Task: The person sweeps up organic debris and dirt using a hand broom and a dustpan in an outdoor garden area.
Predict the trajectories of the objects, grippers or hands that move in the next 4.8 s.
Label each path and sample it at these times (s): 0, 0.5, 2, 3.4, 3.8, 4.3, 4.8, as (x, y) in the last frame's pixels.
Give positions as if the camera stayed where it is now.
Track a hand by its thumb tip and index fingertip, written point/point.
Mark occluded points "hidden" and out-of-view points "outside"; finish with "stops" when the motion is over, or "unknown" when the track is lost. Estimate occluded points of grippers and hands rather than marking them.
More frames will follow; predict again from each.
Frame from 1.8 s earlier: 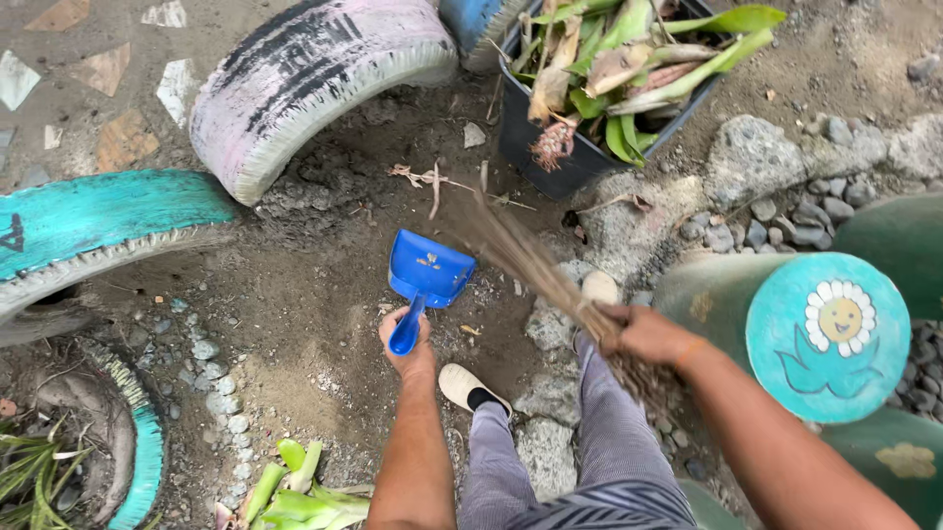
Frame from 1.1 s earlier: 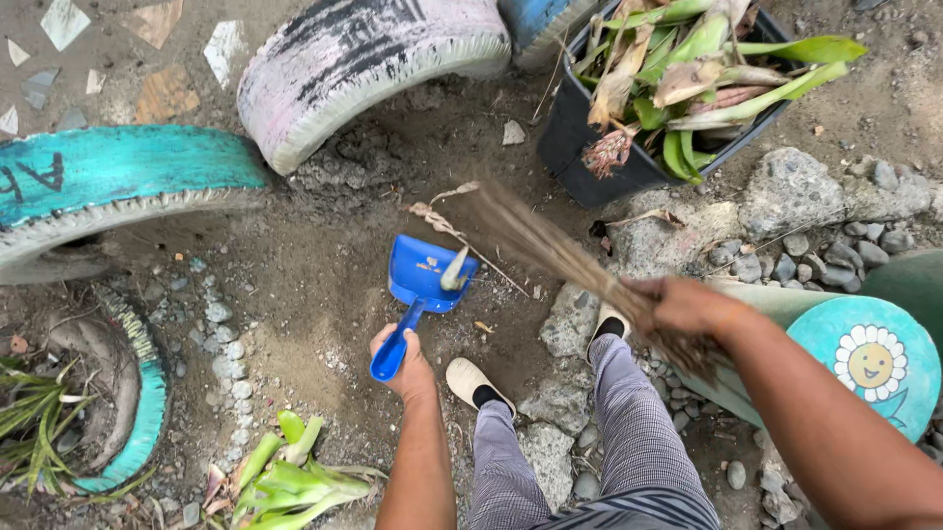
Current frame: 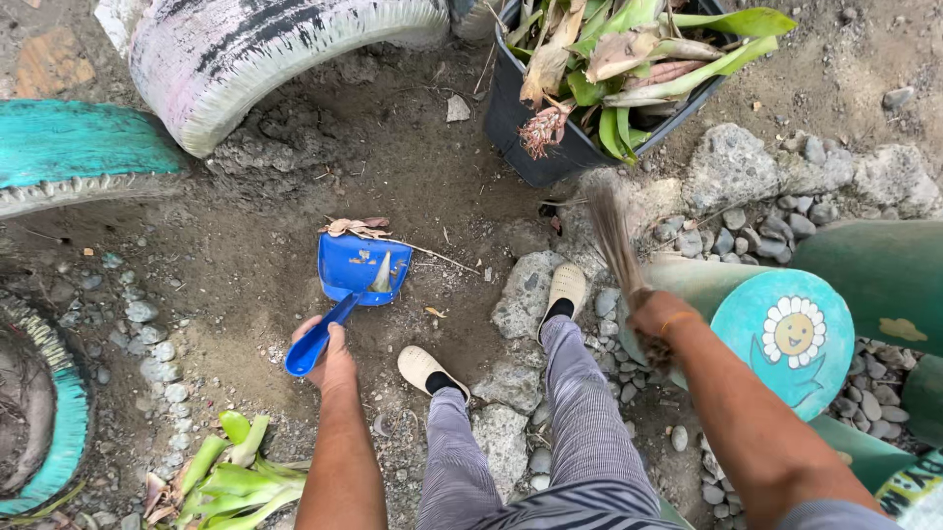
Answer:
blue long-handled dustpan: (358, 283) (348, 287) outside outside outside outside outside
brown stick hand broom: (622, 262) (527, 291) (619, 381) (780, 336) (766, 175) outside outside
thin dried flower stalk: (377, 236) (377, 236) (283, 24) hidden hidden hidden hidden
small pale pointed leaf scrap: (383, 274) (372, 278) hidden outside outside outside outside
curved dry brown twig: (588, 197) (588, 197) (386, 20) hidden hidden hidden hidden
left hand: (337, 323)/(316, 318) (341, 322)/(321, 318) outside unknown
right hand: (632, 326)/(642, 308) (545, 348)/(556, 317) outside/(710, 485) outside/(833, 443) (731, 393)/(808, 308) (810, 148)/(922, 33) (602, 20)/(601, 4)

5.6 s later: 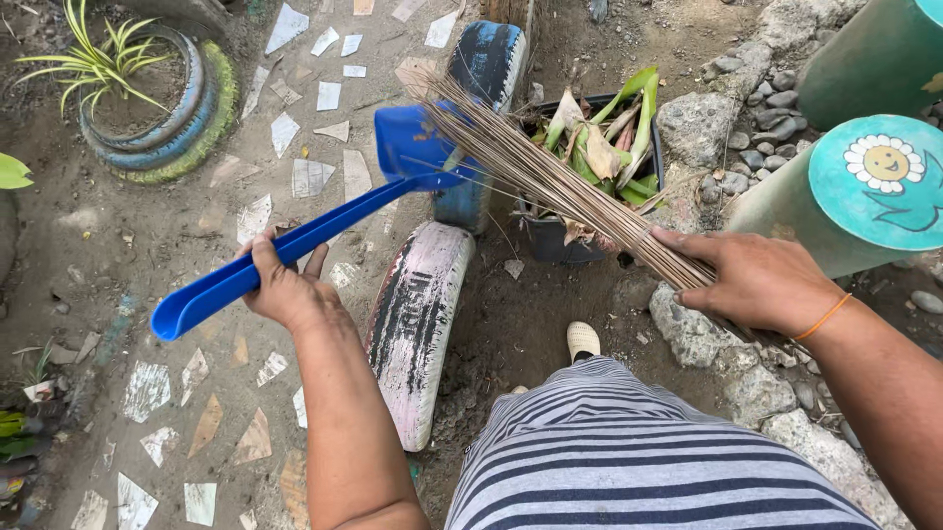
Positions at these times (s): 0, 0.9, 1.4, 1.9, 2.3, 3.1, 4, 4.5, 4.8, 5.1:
blue long-handled dustpan: (401, 177) (429, 201) (536, 107) (708, 91) (764, 124) (807, 138) (770, 399) (593, 324) (592, 339) (589, 352)
brown stick hand broom: (589, 206) (570, 238) (682, 266) (776, 297) (756, 287) (783, 341) outside (734, 343) (670, 368) (663, 457)
left hand: (260, 238)/(254, 238) (342, 212)/(332, 213) (500, 224)/(513, 219) (652, 278)/(686, 267) (698, 241)/(728, 227) (645, 169)/(628, 142) (699, 332)/(689, 314) (584, 327)/(571, 322) (568, 342)/(560, 333) (559, 356)/(552, 346)
right hand: (680, 302)/(654, 233) (658, 326)/(636, 259) (736, 428)/(762, 362) (830, 451)/(844, 380) (844, 416)/(838, 350) (871, 510)/(882, 438) outside (771, 409)/(763, 384) (679, 441)/(685, 435) outside/(694, 488)

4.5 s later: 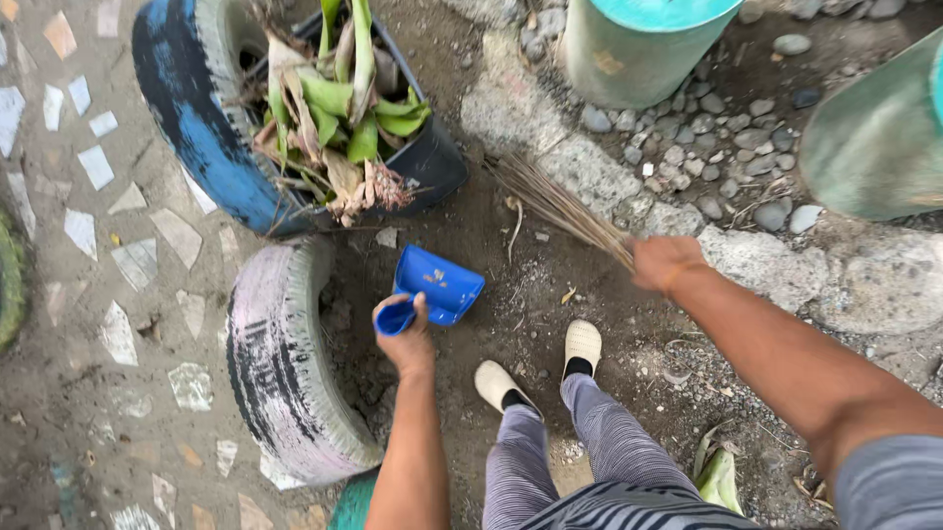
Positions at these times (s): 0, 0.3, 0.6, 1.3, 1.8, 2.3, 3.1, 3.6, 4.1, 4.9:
blue long-handled dustpan: (432, 290) (464, 288) (462, 307) outside (63, 190) outside (748, 324) (836, 451) (912, 473) outside
brown stick hand broom: (585, 225) (549, 275) (565, 377) (470, 475) (486, 264) (525, 257) (740, 276) (730, 525) outside outside
left hand: (424, 299)/(407, 302) (443, 305)/(429, 301) (434, 328)/(421, 323) outside (146, 146)/(54, 85) (44, 30)/outside (831, 16)/outside (934, 368)/outside outside outside
right hand: (641, 278)/(630, 252) (581, 346)/(591, 333) (621, 447)/(607, 388) outside/(575, 479) (621, 410)/(602, 316) (650, 393)/(627, 300) (653, 439)/(670, 391) outside/(710, 529) outside outside

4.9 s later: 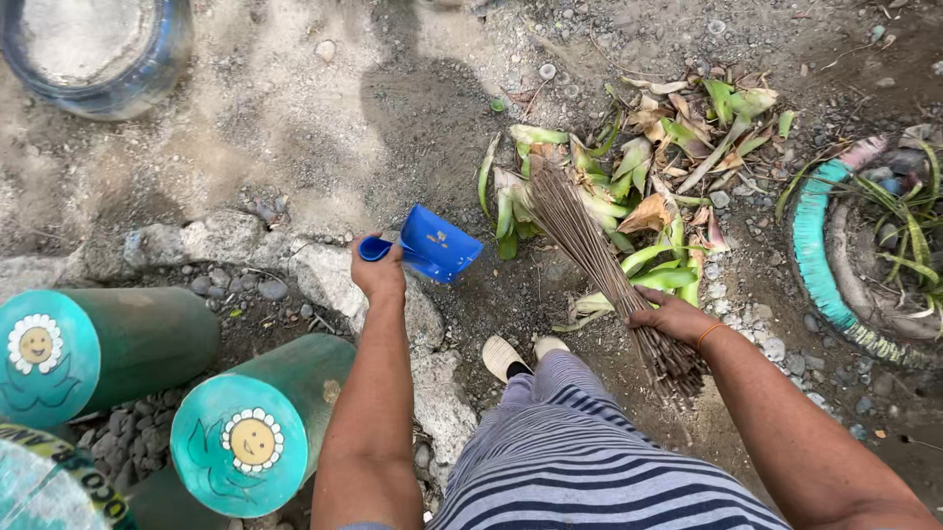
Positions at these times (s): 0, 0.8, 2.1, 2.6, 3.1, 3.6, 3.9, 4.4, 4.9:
blue long-handled dustpan: (430, 246) (423, 232) (428, 235) (429, 241) (404, 260) (394, 350) (404, 486) outside outside
brown stick hand broom: (607, 274) (548, 272) (553, 180) (517, 223) (537, 236) (558, 296) (596, 372) outside outside
green leafy plant clump: (513, 211) (457, 193) (441, 227) (443, 236) (414, 245) (378, 287) (370, 400) outside outside
left hand: (399, 244)/(379, 236) (408, 233)/(390, 222) (412, 248)/(392, 243) (402, 250)/(396, 253) (350, 305)/(348, 307) (333, 463)/(328, 453) outside outside outside
right hand: (633, 323)/(638, 288) (597, 307)/(587, 272) (587, 201)/(563, 172) (552, 249)/(536, 222) (588, 261)/(552, 226) (644, 343)/(588, 290) (712, 408)/(629, 352) (785, 514)/(668, 519) outside

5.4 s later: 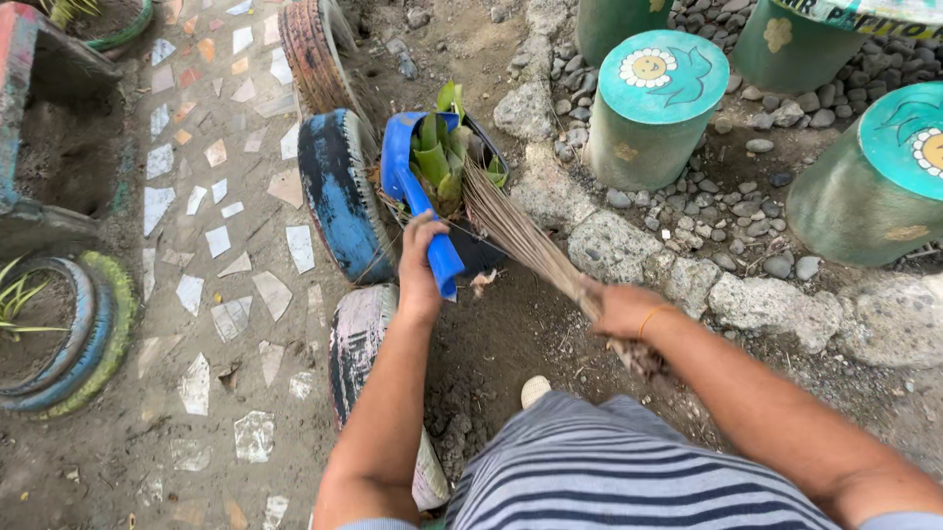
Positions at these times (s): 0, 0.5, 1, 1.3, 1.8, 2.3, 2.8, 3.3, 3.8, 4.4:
blue long-handled dustpan: (410, 180) (333, 112) (278, 55) (278, 43) (371, 169) (383, 148) (395, 152) (394, 146) (392, 137) (400, 127)
brown stick hand broom: (545, 258) (638, 225) (682, 184) (674, 188) (517, 183) (511, 199) (536, 176) (605, 171) (565, 122) (580, 107)
left hand: (438, 241)/(439, 222) (306, 142)/(288, 129) (210, 98)/(163, 87) (127, 119)/(73, 82) (332, 181)/(320, 164) (357, 142)/(355, 136) (364, 125)/(356, 119) (365, 125)/(356, 118) (351, 144)/(347, 135) (350, 134)/(337, 122)
right hand: (595, 328)/(587, 274) (702, 295)/(671, 221) (763, 273)/(737, 182) (757, 275)/(719, 183) (574, 235)/(559, 200) (560, 261)/(551, 217) (581, 243)/(569, 180) (639, 217)/(620, 165) (590, 153)/(587, 121) (662, 125)/(608, 97)

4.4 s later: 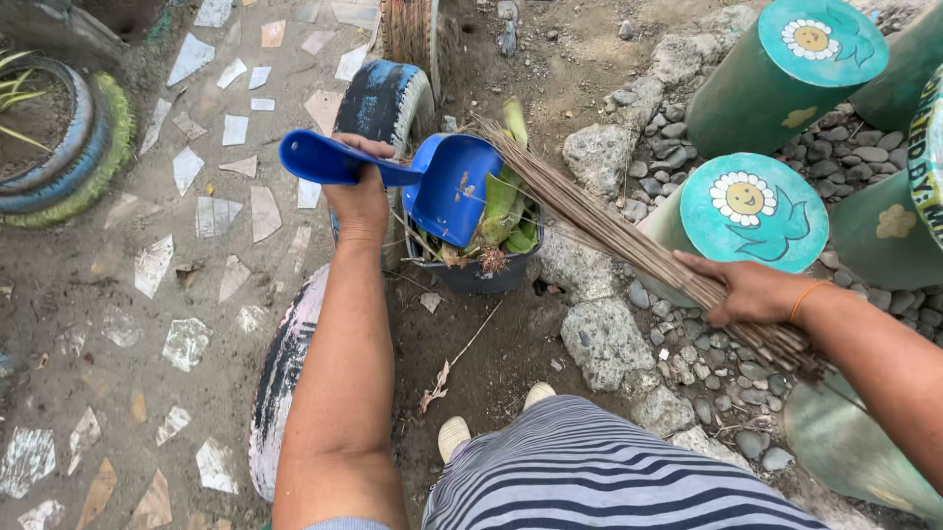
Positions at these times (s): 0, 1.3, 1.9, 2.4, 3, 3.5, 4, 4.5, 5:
blue long-handled dustpan: (433, 183) (418, 219) (436, 190) (378, 207) (612, 338) outside outside outside outside
brown stick hand broom: (637, 247) (557, 207) (613, 191) (693, 200) (737, 506) outside outside outside outside
left hand: (376, 164)/(365, 150) (403, 146)/(389, 154) (394, 125)/(388, 129) (216, 47)/(198, 45) (530, 119)/(510, 134) outside outside outside outside
right hand: (707, 324)/(671, 254) (629, 227)/(613, 216) (645, 207)/(630, 204) (819, 295)/(760, 202) outside outside outside outside outside

